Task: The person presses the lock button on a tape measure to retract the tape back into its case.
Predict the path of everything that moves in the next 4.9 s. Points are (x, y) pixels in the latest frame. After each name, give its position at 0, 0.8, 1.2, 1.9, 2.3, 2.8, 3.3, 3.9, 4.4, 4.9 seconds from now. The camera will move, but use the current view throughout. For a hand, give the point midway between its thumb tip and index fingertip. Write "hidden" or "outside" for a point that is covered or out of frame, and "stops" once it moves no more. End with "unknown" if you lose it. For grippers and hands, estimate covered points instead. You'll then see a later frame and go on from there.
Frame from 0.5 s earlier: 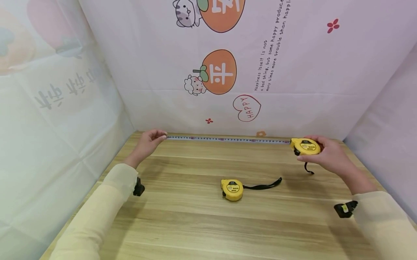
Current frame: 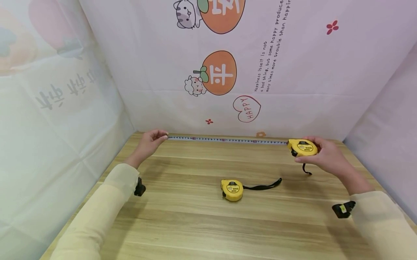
yellow tape measure: (303, 147) (301, 148) (299, 147) (296, 148) (295, 147) (292, 148) (286, 148) (280, 148) (275, 146) (272, 145)
left hand: (172, 136) (174, 137) (176, 137) (180, 137) (182, 137) (185, 138) (190, 140) (195, 140) (197, 140) (201, 140)
right hand: (303, 149) (302, 150) (299, 148) (297, 150) (295, 149) (292, 150) (287, 149) (282, 148) (278, 146) (274, 146)

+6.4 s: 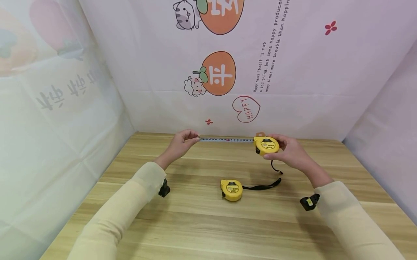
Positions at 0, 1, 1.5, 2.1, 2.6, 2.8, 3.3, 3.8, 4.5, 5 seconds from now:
yellow tape measure: (267, 145) (263, 146) (262, 145) (260, 145) (259, 145) (259, 145) (258, 145) (256, 144) stops
left hand: (203, 138) (206, 139) (207, 138) (209, 138) (211, 138) (213, 138) (214, 138) (216, 138) stops
right hand: (269, 146) (267, 147) (265, 146) (262, 145) (260, 145) (260, 145) (260, 144) (259, 145) (256, 145) (254, 146)

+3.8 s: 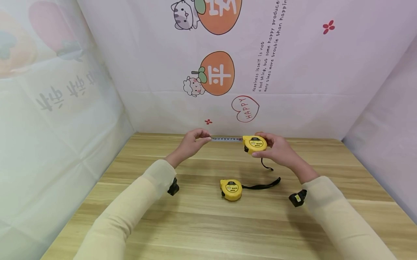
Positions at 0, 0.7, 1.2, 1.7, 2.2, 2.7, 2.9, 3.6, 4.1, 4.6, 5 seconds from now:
yellow tape measure: (255, 144) (252, 144) (251, 144) (250, 144) (247, 143) (246, 143) (246, 143) (243, 144) (241, 144) (239, 143) (238, 144)
left hand: (215, 138) (217, 138) (218, 139) (219, 138) (220, 139) (221, 138) (222, 138) (224, 138) (225, 138) (227, 139) (228, 139)
right hand: (258, 145) (255, 145) (253, 145) (251, 145) (249, 144) (248, 144) (248, 144) (245, 145) (244, 145) (241, 145) (240, 144)

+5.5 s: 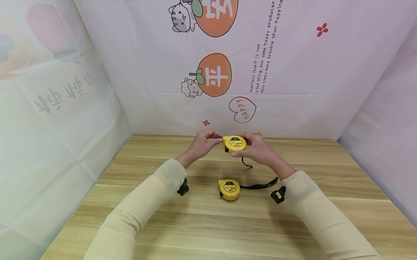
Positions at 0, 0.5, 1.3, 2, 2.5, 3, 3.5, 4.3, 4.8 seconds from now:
yellow tape measure: (235, 144) (234, 144) (235, 144) (236, 144) (235, 147) (233, 152) (232, 154) (231, 158) (230, 160)
left hand: (227, 140) (227, 140) (228, 140) (232, 144) (232, 148) (230, 152) (229, 155) (229, 158) (229, 159)
right hand: (237, 145) (237, 145) (237, 145) (238, 146) (237, 149) (235, 154) (233, 157) (234, 159) (233, 161)

